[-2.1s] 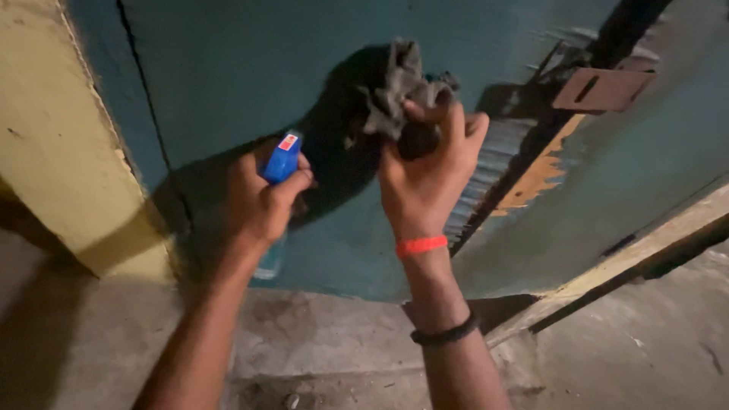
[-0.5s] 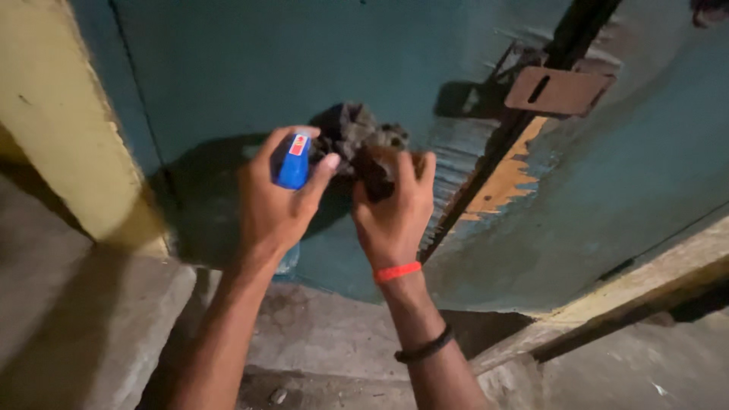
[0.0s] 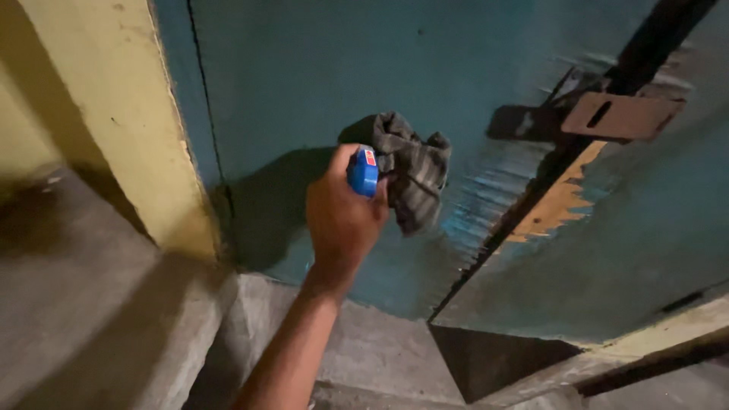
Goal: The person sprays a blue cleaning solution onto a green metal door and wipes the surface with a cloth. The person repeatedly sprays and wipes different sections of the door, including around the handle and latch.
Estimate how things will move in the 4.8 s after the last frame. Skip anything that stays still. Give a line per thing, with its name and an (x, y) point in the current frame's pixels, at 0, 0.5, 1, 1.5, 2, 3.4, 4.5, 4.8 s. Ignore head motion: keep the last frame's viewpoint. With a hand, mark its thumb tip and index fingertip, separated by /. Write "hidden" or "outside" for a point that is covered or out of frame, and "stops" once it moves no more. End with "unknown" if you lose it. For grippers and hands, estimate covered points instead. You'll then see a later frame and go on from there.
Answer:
spray bottle with blue nozzle: (358, 188) (360, 186) (361, 182) (359, 181) (355, 181) (277, 199) (190, 169) (207, 171)
dark gray checked cloth: (410, 171) (411, 172) (410, 174) (407, 172) (403, 174) (458, 68) (339, 105) (323, 221)
left hand: (391, 174)/(367, 153) (380, 180)/(365, 154) (384, 177)/(369, 148) (378, 180)/(364, 149) (373, 187)/(357, 153) (298, 156)/(302, 154) (210, 125)/(213, 120) (228, 125)/(231, 128)
right hand: (522, 172)/(588, 117) (517, 190)/(565, 149) (524, 181)/(568, 141) (535, 184)/(578, 141) (485, 172)/(500, 129) (443, 109)/(473, 50) (345, 147)/(341, 99) (332, 238)/(314, 212)

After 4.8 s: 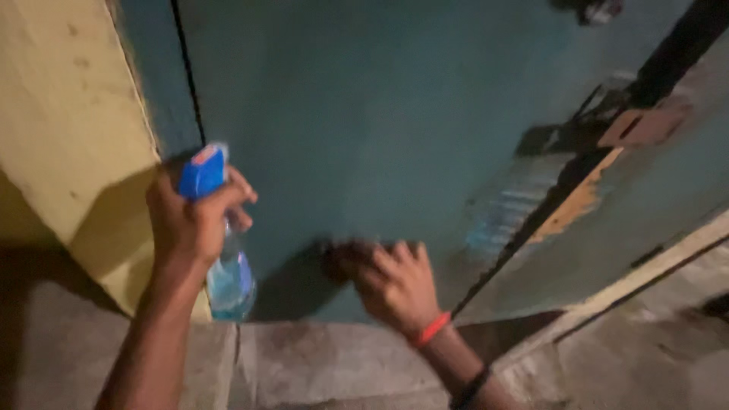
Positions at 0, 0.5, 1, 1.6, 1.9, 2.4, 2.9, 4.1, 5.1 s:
spray bottle with blue nozzle: (222, 237) (220, 249) (203, 249) (226, 228) (252, 244) (327, 248) (347, 261) (336, 275) (339, 284)
dark gray checked cloth: (351, 260) (300, 246) (325, 94) (335, 75) (341, 196) (392, 236) (428, 213) (410, 254) (479, 183)
left hand: (237, 180)/(240, 182) (242, 198)/(239, 200) (223, 195)/(222, 197) (245, 177)/(238, 177) (272, 195)/(265, 195) (360, 219)/(332, 193) (381, 240)/(354, 225) (351, 257)/(350, 242) (351, 265)/(353, 253)
right hand: (362, 275)/(342, 253) (307, 265)/(294, 248) (340, 137)/(326, 97) (335, 131)/(329, 78) (349, 214)/(322, 187) (394, 260)/(382, 227) (419, 239)/(435, 211) (408, 275)/(403, 256) (473, 220)/(487, 197)

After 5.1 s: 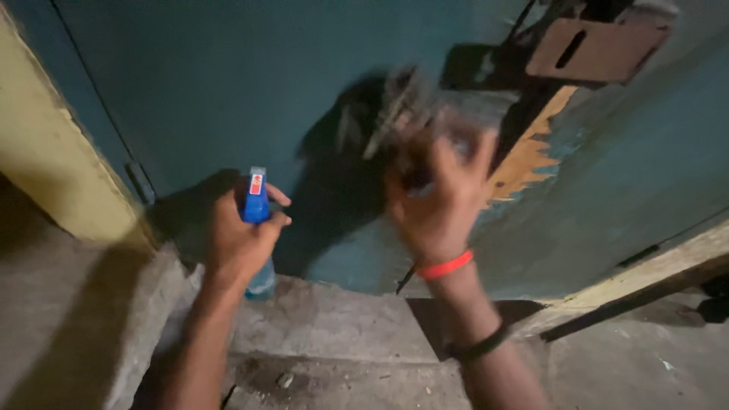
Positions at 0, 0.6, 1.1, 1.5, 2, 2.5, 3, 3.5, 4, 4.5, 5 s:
spray bottle with blue nozzle: (259, 228) (281, 244) (296, 268) (296, 253) (254, 214) (217, 188) (198, 193) (169, 100) outside hidden hidden
dark gray checked cloth: (404, 125) (379, 194) (411, 159) (446, 60) (373, 68) (335, 117) (326, 185) (312, 14) hidden hidden hidden
left hand: (276, 211)/(278, 198) (304, 233)/(307, 221) (321, 252)/(328, 244) (321, 243)/(321, 244) (276, 188)/(281, 178) (227, 151)/(219, 134) (195, 151)/(194, 136) (153, 23)/(156, 4) unknown
right hand: (398, 171)/(407, 141) (372, 221)/(373, 189) (398, 184)/(415, 150) (445, 115)/(475, 79) (375, 127)/(384, 76) (359, 183)/(359, 141) (345, 215)/(326, 180) (371, 57)/(315, 20) unknown

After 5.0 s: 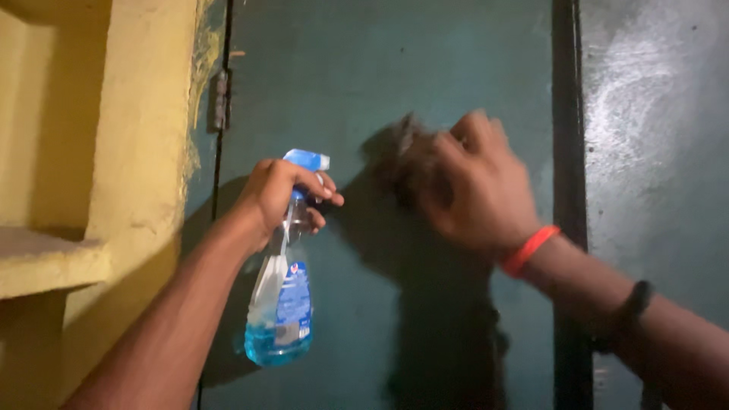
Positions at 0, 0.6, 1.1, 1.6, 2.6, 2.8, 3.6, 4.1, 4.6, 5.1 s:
spray bottle with blue nozzle: (286, 264) (282, 265) (252, 251) (284, 186) (284, 182) (288, 177) (221, 164) (148, 151) (175, 163) (170, 171)
dark gray checked cloth: (410, 165) (372, 324) (412, 278) (486, 65) (417, 244) (426, 89) (355, 95) outside (202, 35) (198, 158)
left hand: (317, 185)/(329, 190) (320, 186)/(327, 187) (313, 175)/(318, 188) (316, 98)/(324, 108) (315, 103)/(327, 113) (314, 98)/(325, 109) (238, 111)/(250, 125) (176, 94)/(186, 103) (182, 87)/(190, 98) (182, 103)/(198, 107)
right hand: (422, 192)/(416, 167) (402, 328)/(375, 311) (451, 305)/(423, 282) (515, 107)/(483, 68) (440, 204)/(397, 206) (466, 96)/(417, 79) (383, 109)/(363, 72) (293, 16)/outside (228, 54)/(203, 20) (214, 176)/(206, 156)

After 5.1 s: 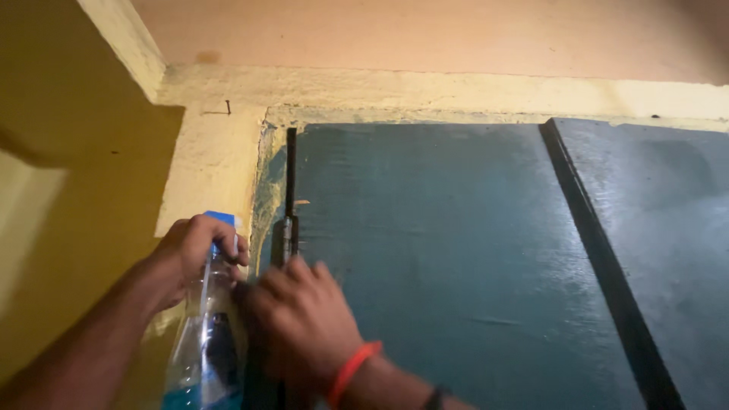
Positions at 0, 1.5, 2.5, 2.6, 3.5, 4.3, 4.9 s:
spray bottle with blue nozzle: (208, 325) (283, 332) (356, 343) (352, 344) (357, 343) (358, 352) (352, 355)
dark gray checked cloth: (251, 307) (369, 389) (473, 218) (463, 262) (468, 297) (510, 201) (540, 223)
left hand: (231, 249)/(243, 251) (326, 235)/(316, 247) (382, 243)/(385, 258) (379, 243)/(384, 258) (380, 244)/(383, 256) (375, 248)/(382, 260) (371, 250)/(379, 261)
right hand: (268, 326)/(258, 304) outside (505, 244)/(475, 210) (493, 288)/(466, 259) (513, 294)/(475, 282) (539, 216)/(506, 191) (544, 231)/(531, 209)

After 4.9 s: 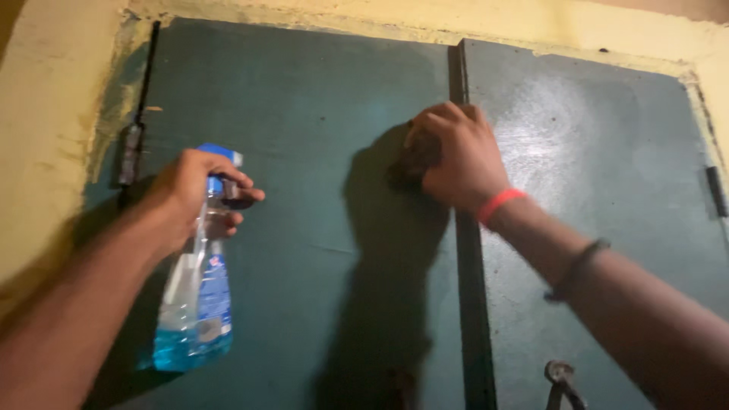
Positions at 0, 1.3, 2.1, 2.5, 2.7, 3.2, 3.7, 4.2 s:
spray bottle with blue nozzle: (200, 268) (417, 238) (461, 291) (522, 376) outside outside outside outside
dark gray checked cloth: (419, 157) (501, 97) (564, 159) (571, 258) (636, 220) (606, 324) (558, 276) (412, 367)
left hand: (234, 168)/(248, 182) (472, 156)/(462, 173) (516, 200)/(497, 211) (542, 262)/(524, 276) (565, 341)/(549, 347) outside outside outside
right hand: (423, 166)/(412, 141) (536, 121)/(517, 88) (560, 170)/(577, 149) (607, 286)/(581, 266) (642, 238)/(637, 216) (616, 350)/(612, 316) (550, 293)/(563, 270) (439, 372)/(403, 357)

